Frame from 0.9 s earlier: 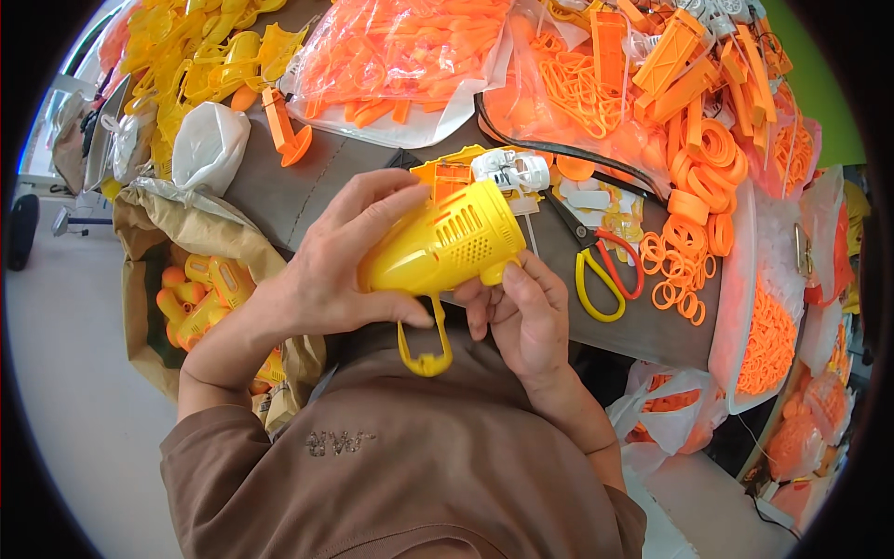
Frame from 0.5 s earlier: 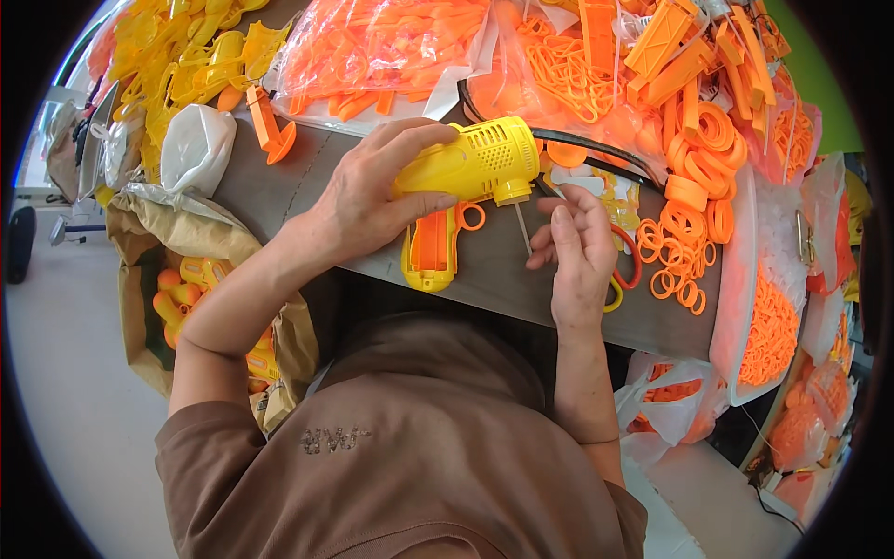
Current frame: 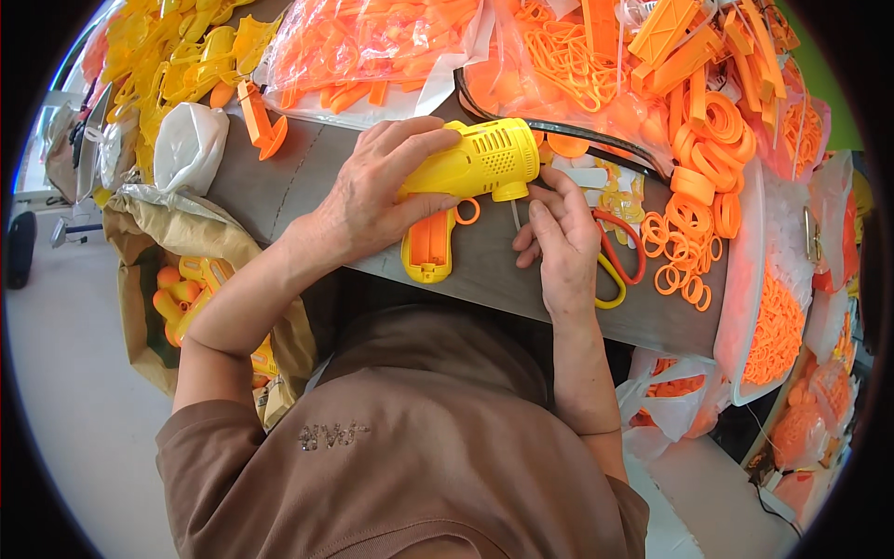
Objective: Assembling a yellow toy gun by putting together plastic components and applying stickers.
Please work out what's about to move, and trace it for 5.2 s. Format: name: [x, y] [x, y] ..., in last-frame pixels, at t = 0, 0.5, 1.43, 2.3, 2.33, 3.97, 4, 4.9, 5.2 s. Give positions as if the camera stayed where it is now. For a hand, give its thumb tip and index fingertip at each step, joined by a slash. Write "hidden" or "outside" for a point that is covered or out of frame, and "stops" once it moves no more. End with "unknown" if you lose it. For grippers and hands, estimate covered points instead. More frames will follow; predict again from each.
yellow toy gun cover shell: [471, 161] [464, 186] [455, 282] [400, 349] [399, 350] [452, 294] [455, 288] [453, 275] [443, 286]
yellow toy gun half with orange and white mechanism: [432, 228] [416, 252] [451, 226] [414, 301] [413, 301] [432, 241] [436, 234] [443, 224] [440, 232]
left hand: [444, 201]/[452, 136] [429, 227]/[444, 164] [415, 329]/[437, 235] [390, 354]/[403, 273] [390, 353]/[403, 273] [428, 338]/[385, 213] [430, 337]/[387, 212] [420, 275]/[384, 174] [359, 217]/[400, 178]
right hand: [535, 202]/[539, 172] [500, 216]/[524, 179] [504, 311]/[567, 204] [428, 427]/[451, 246] [423, 420]/[450, 250] [493, 355]/[559, 210] [497, 353]/[561, 208] [479, 343]/[575, 217] [450, 349]/[557, 224]

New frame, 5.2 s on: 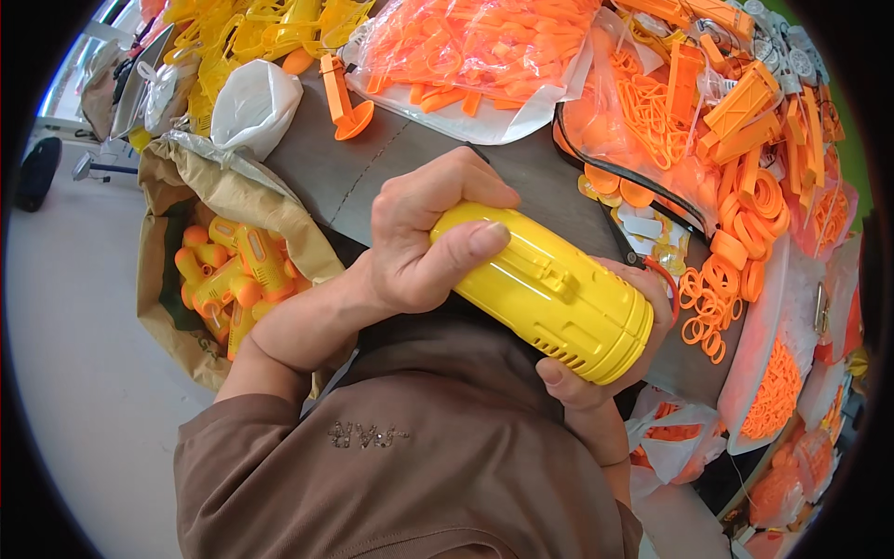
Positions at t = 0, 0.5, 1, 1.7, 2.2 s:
yellow toy gun cover shell: [538, 307] [534, 350] [546, 346] [541, 339] [538, 374]
yellow toy gun half with orange and white mechanism: [562, 261] [550, 308] [559, 308] [558, 302] [557, 338]
left hand: [493, 231]/[507, 197] [483, 324]/[528, 262] [494, 316]/[535, 257] [506, 302]/[530, 247] [491, 333]/[528, 287]
right hand: [524, 366]/[636, 270] [515, 380]/[601, 279] [529, 368]/[600, 277] [543, 342]/[597, 274] [614, 395]/[604, 311]

